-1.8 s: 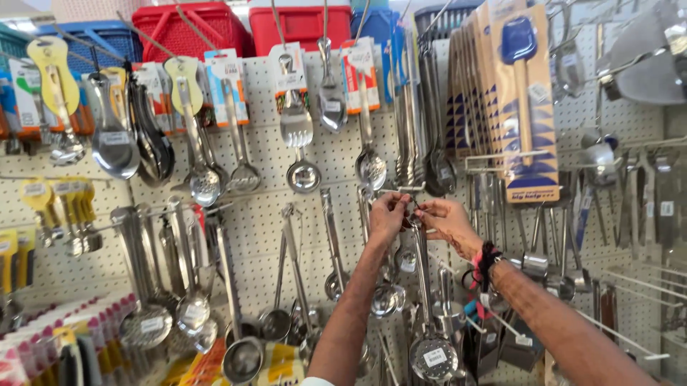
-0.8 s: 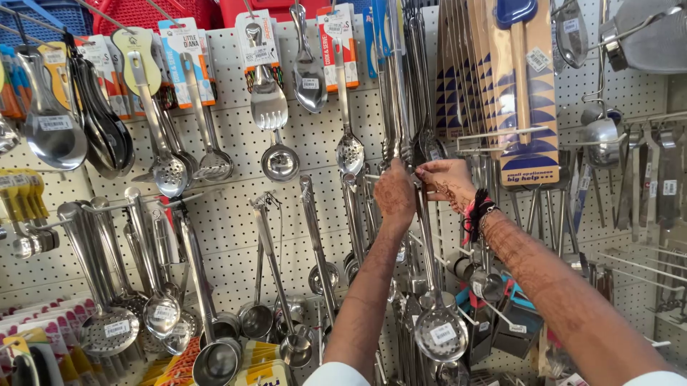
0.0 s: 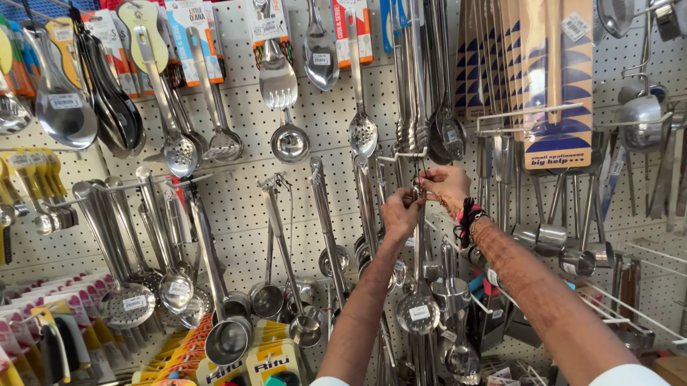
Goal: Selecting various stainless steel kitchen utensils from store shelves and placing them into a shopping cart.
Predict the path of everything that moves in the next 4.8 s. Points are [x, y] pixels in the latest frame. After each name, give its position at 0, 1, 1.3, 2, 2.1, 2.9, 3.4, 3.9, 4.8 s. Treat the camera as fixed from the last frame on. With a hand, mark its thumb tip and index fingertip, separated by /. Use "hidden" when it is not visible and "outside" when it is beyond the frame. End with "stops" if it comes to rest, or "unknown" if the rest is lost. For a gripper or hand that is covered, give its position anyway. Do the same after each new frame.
left hand: [421, 201]/[414, 195] [406, 338]/[402, 316] outside outside outside outside outside outside outside
right hand: [421, 180]/[421, 174] [428, 243]/[437, 227] [431, 364]/[428, 347] outside outside outside outside outside outside

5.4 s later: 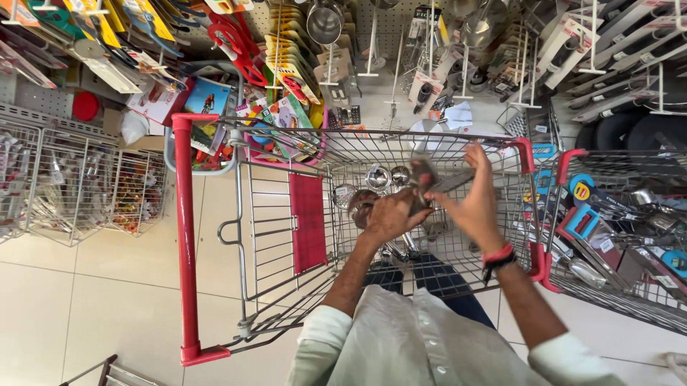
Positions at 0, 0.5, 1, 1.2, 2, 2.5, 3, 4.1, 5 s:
dark patterned cloth: [395, 196] [389, 208] [362, 215] [394, 204] [379, 211] [374, 204] [375, 203] [403, 193] [403, 193]
steel perforated skimmer: [442, 187] [446, 200] [433, 216] [455, 221] [423, 219] [420, 222] [420, 219] [602, 12] hidden
left hand: [430, 216]/[414, 197] [391, 237]/[381, 208] [370, 231]/[364, 225] [389, 230]/[381, 219] [383, 202]/[402, 213] [401, 195]/[409, 193] [408, 205]/[412, 205] outside unknown
right hand: [431, 189]/[470, 145] [492, 177]/[497, 173] [465, 218]/[479, 187] [410, 231]/[414, 215] [414, 211]/[411, 211] [416, 215]/[413, 208] [421, 214]/[413, 196] outside unknown

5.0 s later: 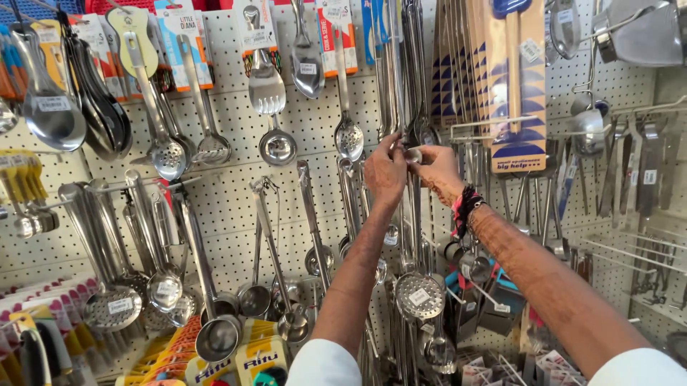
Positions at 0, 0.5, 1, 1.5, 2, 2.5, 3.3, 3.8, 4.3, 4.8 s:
steel perforated skimmer: [418, 247] [404, 250] [403, 252] [397, 254] hidden hidden hidden hidden hidden hidden
left hand: [397, 144]/[394, 132] [393, 160]/[390, 148] [391, 180]/[385, 164] [386, 214]/[386, 192] outside outside outside outside outside outside
right hand: [408, 161]/[407, 155] [404, 162]/[404, 158] [399, 174]/[402, 168] [397, 196]/[413, 184] [405, 328]/[409, 313] outside outside outside outside outside

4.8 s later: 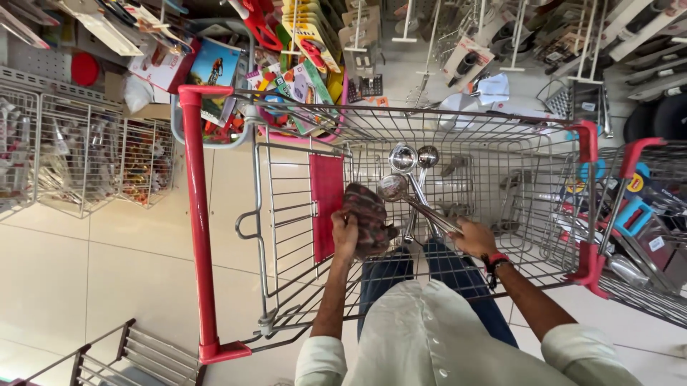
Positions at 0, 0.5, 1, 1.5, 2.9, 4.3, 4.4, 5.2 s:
dark patterned cloth: [367, 220] [414, 210] [395, 201] [397, 216] [394, 206] [392, 209] [393, 211] [400, 226]
steel perforated skimmer: [420, 208] [435, 236] [420, 232] [427, 220] [431, 220] [424, 207] [426, 206] [427, 218]
steel perforated skimmer: [422, 207] [423, 217] [426, 233] [436, 222] [445, 229] [435, 226] [437, 225] [444, 209]
steel perforated skimmer: [418, 210] [421, 220] [427, 237] [443, 227] [455, 240] [437, 240] [439, 238] [430, 220]
left hand: [352, 216]/[348, 211] [425, 223]/[414, 212] [384, 183]/[362, 175] [381, 183]/[379, 187] [382, 191]/[370, 172] [389, 188]/[376, 189] [387, 193]/[372, 194] [389, 211]/[384, 209]
right hand: [448, 235]/[456, 231] [432, 240]/[431, 249] [433, 270]/[435, 262] [444, 254]/[458, 245] [455, 246]/[466, 247] [443, 232]/[454, 233] [444, 229]/[454, 230] [453, 227]/[464, 228]

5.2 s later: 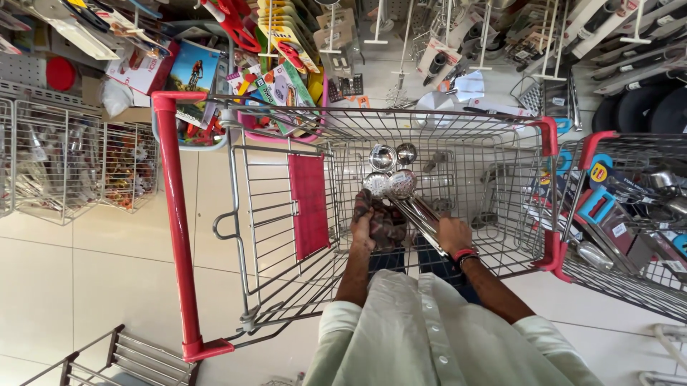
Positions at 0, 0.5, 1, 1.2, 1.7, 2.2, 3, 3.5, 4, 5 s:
dark patterned cloth: [381, 222] [382, 223] [381, 216] [372, 167] [381, 200] [420, 194] [395, 224] [356, 226] stops
steel perforated skimmer: [408, 213] [409, 212] [409, 212] [417, 225] [419, 220] [390, 182] [438, 186] [444, 193] [452, 190] [445, 169]
steel perforated skimmer: [421, 205] [435, 200] [434, 194] [450, 213] stops
left hand: [373, 209]/[368, 206] [374, 211]/[373, 207] [382, 203]/[372, 195] [399, 189]/[372, 170] [346, 170]/[361, 160] [391, 177]/[405, 181] [426, 214]/[419, 197] [390, 229]/[384, 210] [383, 193]/[404, 209] [487, 75]/[482, 81]
right hand: [433, 222]/[444, 222] [448, 217]/[457, 218] [453, 224]/[460, 221] [432, 247]/[435, 237] [456, 255]/[456, 246] [419, 226]/[414, 218] [465, 169]/[466, 159] [495, 167]/[498, 157] [507, 196]/[518, 188] [499, 87]/[479, 85]

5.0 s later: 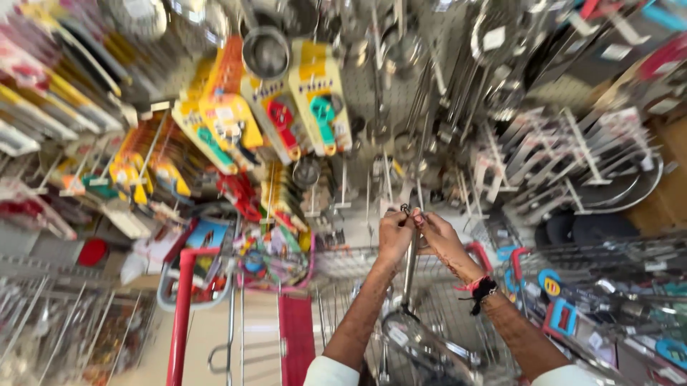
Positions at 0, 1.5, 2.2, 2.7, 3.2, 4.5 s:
dark patterned cloth: [343, 349] [343, 349] [343, 349] [343, 349] [343, 349] [351, 299]
steel perforated skimmer: [408, 284] outside outside hidden hidden hidden
left hand: [413, 214]/[413, 219] outside outside unknown
right hand: [420, 220]/[411, 221] outside outside unknown

